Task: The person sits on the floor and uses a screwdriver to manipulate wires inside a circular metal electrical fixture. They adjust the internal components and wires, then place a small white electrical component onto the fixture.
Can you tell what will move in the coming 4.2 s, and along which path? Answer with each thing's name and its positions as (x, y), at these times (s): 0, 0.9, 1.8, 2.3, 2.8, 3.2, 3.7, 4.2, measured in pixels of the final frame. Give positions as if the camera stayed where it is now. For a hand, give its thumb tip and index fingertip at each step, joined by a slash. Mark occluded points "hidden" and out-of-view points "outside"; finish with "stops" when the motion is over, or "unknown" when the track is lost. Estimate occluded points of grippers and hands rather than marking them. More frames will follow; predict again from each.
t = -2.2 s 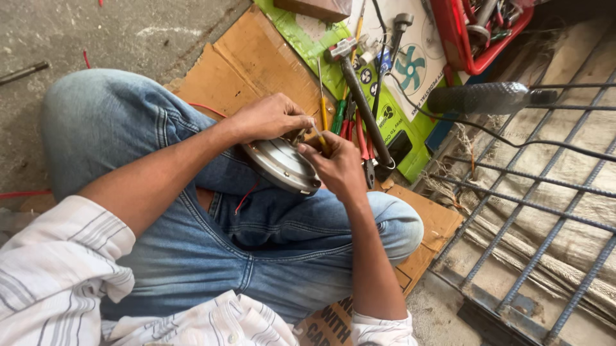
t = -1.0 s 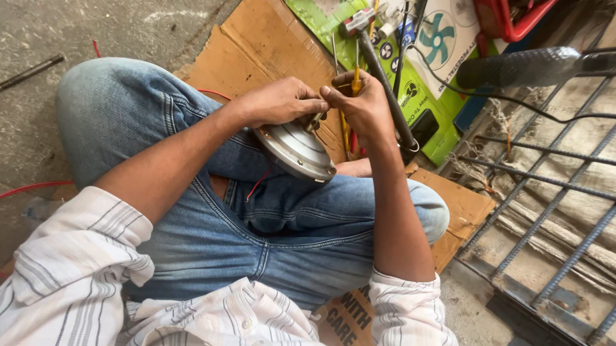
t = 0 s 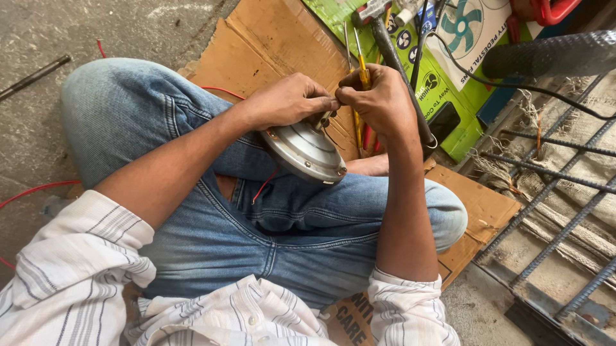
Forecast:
small yellow screwdriver: (363, 69) (369, 72) (363, 81) (355, 75) (363, 77) (353, 84) (341, 77) (335, 76)
left hand: (336, 105)/(324, 119) (336, 103)/(321, 120) (336, 104)/(326, 121) (337, 103)/(325, 122) (335, 103)/(326, 120) (337, 104)/(333, 109) (334, 112)/(324, 111) (328, 113)/(318, 109)
right hand: (341, 91)/(344, 86) (338, 88)/(344, 75) (338, 99)/(340, 85) (335, 82)/(332, 79) (332, 88)/(343, 87) (338, 92)/(335, 89) (324, 85)/(323, 85) (324, 90)/(328, 86)

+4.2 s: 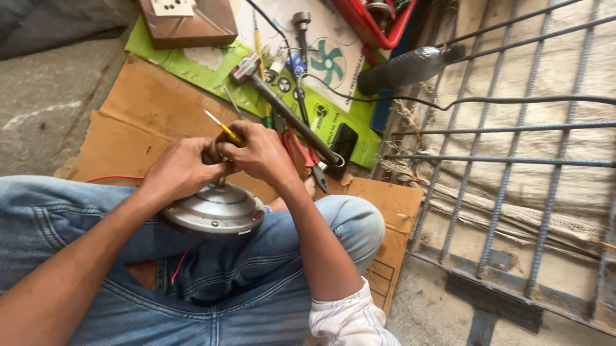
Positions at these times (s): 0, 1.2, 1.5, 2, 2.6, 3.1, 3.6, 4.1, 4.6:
small yellow screwdriver: (229, 133) (246, 129) (293, 135) (274, 132) (390, 114) (539, 89) hidden hidden hidden
long screwdriver with green handle and yellow shaft: hidden (256, 93) (256, 93) (263, 97) (282, 132) (554, 31) outside outside (433, 23)
hammer with dark handle: (284, 110) (284, 110) (284, 110) (283, 108) (302, 114) (293, 109) stops
left hand: (233, 167)/(224, 165) (233, 165)/(230, 154) (235, 163)/(234, 153) (234, 165)/(232, 158) (233, 165)/(233, 159) (237, 167)/(231, 161) (238, 169)/(231, 163) (238, 169)/(233, 163) (237, 167)/(231, 159)
right hand: (222, 148)/(225, 142) (256, 141)/(248, 134) (291, 142)/(292, 137) (269, 144)/(282, 127) (293, 161)/(296, 153) (514, 98)/(513, 88) outside (511, 10)/(509, 14) (438, 88)/(421, 98)

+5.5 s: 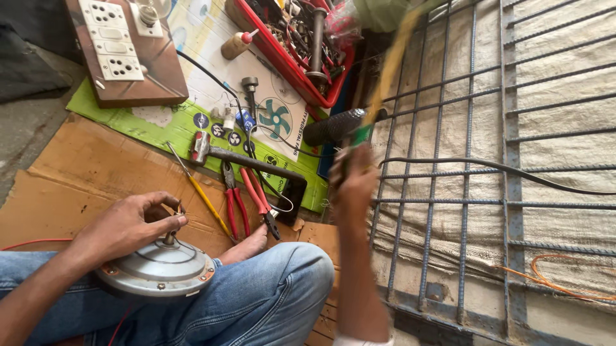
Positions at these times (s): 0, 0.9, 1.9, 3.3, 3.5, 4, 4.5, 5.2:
small yellow screwdriver: hidden hidden (208, 242) (197, 242) (195, 242) (188, 238) (194, 233) (197, 236)
long screwdriver with green handle and yellow shaft: (378, 96) (294, 70) (167, 212) stops
right hand: (366, 146)/(345, 151) (304, 112)/(291, 115) (203, 250)/(205, 231) (194, 245)/(196, 238) (194, 248)/(198, 242) (189, 242)/(192, 240) (200, 242)/(191, 229) (205, 246)/(201, 235)

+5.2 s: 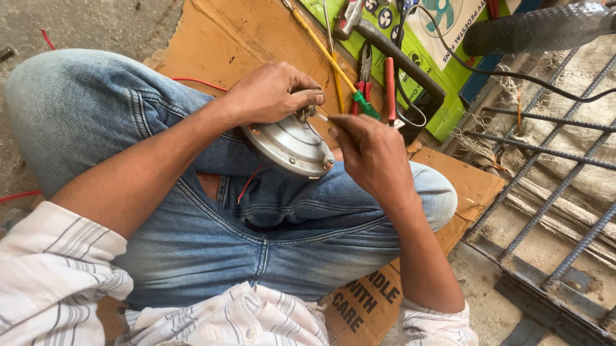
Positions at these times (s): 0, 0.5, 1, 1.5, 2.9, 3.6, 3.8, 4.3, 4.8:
small yellow screwdriver: (329, 120) (344, 69) (356, 61) (353, 66) (350, 62) (356, 99) (338, 130) (321, 126) (329, 116)
left hand: (322, 98)/(320, 94) (322, 98)/(314, 102) (325, 99)/(315, 103) (324, 99)/(308, 108) (322, 100)/(307, 95) (325, 100)/(314, 101) (325, 101)/(311, 100) (322, 98)/(311, 99) (323, 99)/(315, 103)
right hand: (335, 133)/(333, 120) (323, 75)/(327, 81) (320, 77)/(328, 62) (323, 81)/(330, 61) (323, 84)/(330, 65) (340, 102)/(349, 80) (340, 139)/(343, 121) (322, 133)/(324, 123) (342, 129)/(327, 113)

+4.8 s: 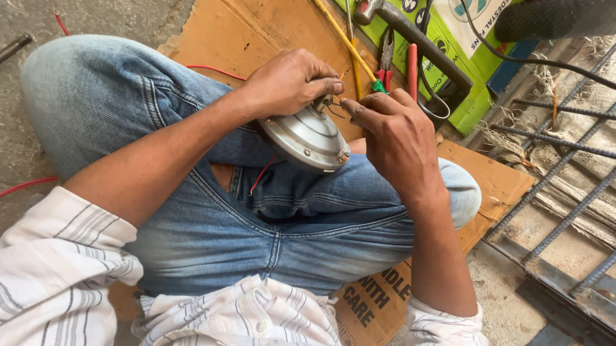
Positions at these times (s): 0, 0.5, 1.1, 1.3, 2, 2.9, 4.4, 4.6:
small yellow screwdriver: (346, 107) (343, 105) (388, 71) (366, 50) (372, 67) (353, 125) (346, 109) (342, 106)
left hand: (340, 88)/(332, 93) (339, 87)/(335, 89) (341, 88)/(335, 96) (342, 88)/(327, 101) (343, 87)/(341, 57) (345, 85)/(334, 75) (338, 89)/(335, 93) (338, 87)/(333, 93)
right hand: (360, 120)/(344, 103) (354, 120)/(343, 101) (366, 72)/(375, 71) (338, 64)/(345, 62) (343, 71)/(350, 63) (356, 124)/(352, 120) (360, 123)/(348, 102) (360, 130)/(345, 102)

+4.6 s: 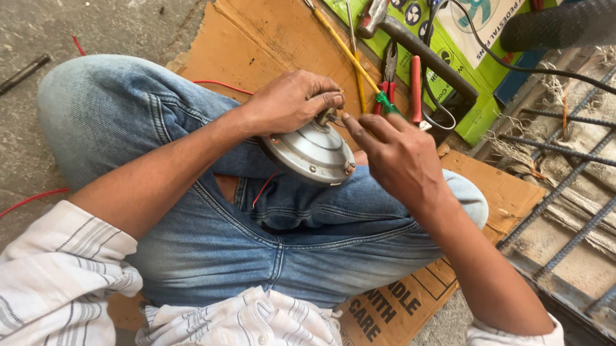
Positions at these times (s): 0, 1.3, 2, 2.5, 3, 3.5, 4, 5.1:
small yellow screwdriver: (344, 118) (349, 145) (371, 67) (372, 87) (379, 130) (356, 144) (358, 136) (345, 117)
left hand: (340, 100)/(336, 105) (342, 101)/(342, 108) (346, 101)/(335, 110) (346, 99)/(344, 86) (350, 98)/(349, 90) (349, 100)/(349, 91) (349, 97)/(345, 88) (345, 101)/(340, 87)
right hand: (362, 142)/(347, 115) (358, 166)/(360, 148) (344, 83)/(346, 70) (354, 91)/(353, 80) (380, 138)/(374, 123) (353, 149)/(354, 132) (352, 139)/(352, 124) (360, 135)/(348, 113)

